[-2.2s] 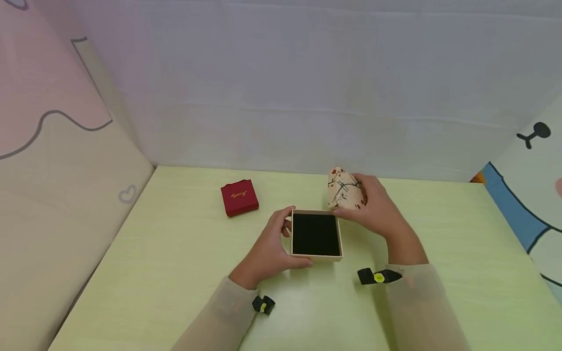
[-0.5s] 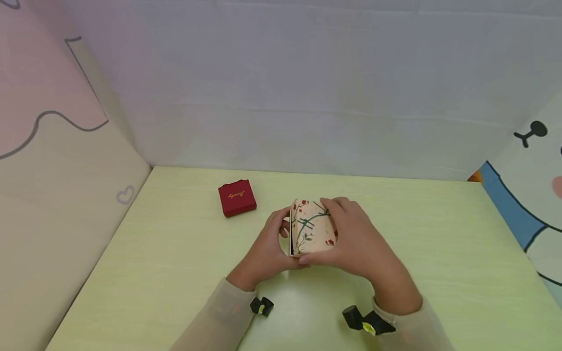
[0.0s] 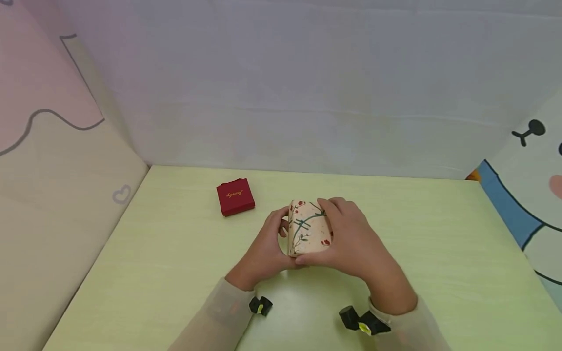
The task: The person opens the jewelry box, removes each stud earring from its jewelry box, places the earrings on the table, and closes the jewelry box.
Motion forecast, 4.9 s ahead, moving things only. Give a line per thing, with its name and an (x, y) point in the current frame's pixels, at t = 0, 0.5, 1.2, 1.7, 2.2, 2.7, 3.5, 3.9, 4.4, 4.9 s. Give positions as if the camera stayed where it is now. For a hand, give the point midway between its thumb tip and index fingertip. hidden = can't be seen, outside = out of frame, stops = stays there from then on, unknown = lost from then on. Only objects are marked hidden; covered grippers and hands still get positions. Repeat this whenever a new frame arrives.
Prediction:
right hand: (306, 229) (305, 228) (304, 228) (303, 228) (302, 228) (303, 231) (304, 227) (319, 207) (319, 212) (318, 213)

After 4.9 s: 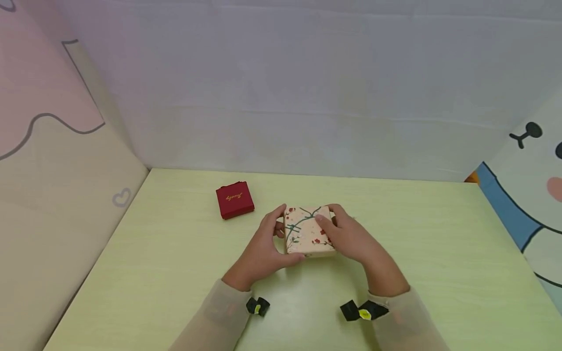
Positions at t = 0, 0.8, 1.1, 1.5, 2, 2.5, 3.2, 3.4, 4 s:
cream floral box lid: (309, 230) (311, 231) (314, 234) (312, 232) (318, 227) (328, 214) (341, 190) (342, 186) hidden
left hand: (294, 230) (295, 232) (298, 234) (298, 231) (305, 227) (316, 214) (328, 191) (329, 187) unknown
right hand: (318, 215) (314, 231) (314, 234) (314, 232) (320, 228) (330, 214) (342, 190) (343, 186) unknown

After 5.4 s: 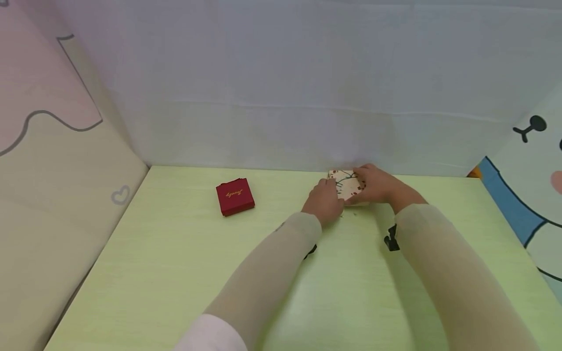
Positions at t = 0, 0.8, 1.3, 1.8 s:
left hand: (336, 189) (337, 190) (326, 195) (276, 196)

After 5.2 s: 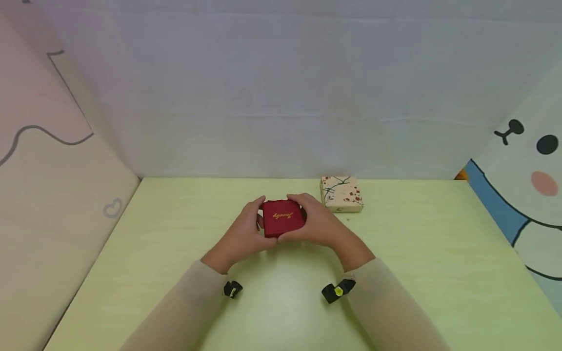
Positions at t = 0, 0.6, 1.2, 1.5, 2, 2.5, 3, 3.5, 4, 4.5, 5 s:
red box lid with gold lettering: (283, 217) (299, 223) (294, 226) (291, 228) (293, 230) (291, 229) (292, 228) (293, 228) (293, 228) (293, 229) (297, 223)
left hand: (271, 218) (286, 224) (283, 228) (280, 229) (282, 230) (281, 229) (281, 229) (282, 229) stops
right hand: (281, 216) (296, 223) (289, 225) (286, 227) (286, 230) (284, 229) (284, 228) (285, 228) (285, 227) (285, 227) (288, 225)

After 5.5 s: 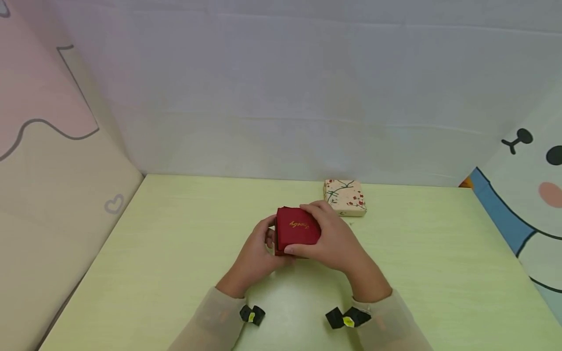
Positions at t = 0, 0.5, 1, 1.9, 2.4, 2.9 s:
red box lid with gold lettering: (299, 227) (299, 225) (303, 223) (301, 217) (292, 206) (296, 186)
red box base with black insert: (283, 249) (283, 249) (286, 244) (297, 246) (299, 243) (298, 238)
right hand: (291, 227) (292, 226) (296, 224) (295, 216) (287, 204) (291, 187)

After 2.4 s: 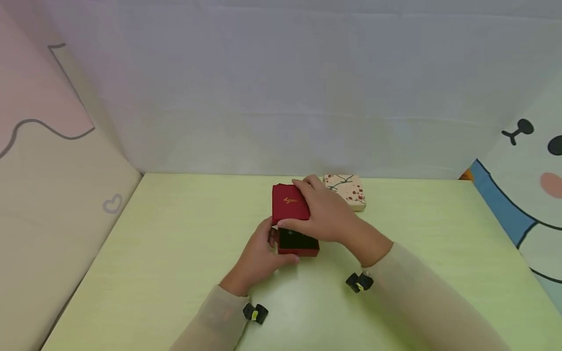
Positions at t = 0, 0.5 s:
red box lid with gold lettering: (291, 203) (295, 182)
right hand: (285, 201) (290, 184)

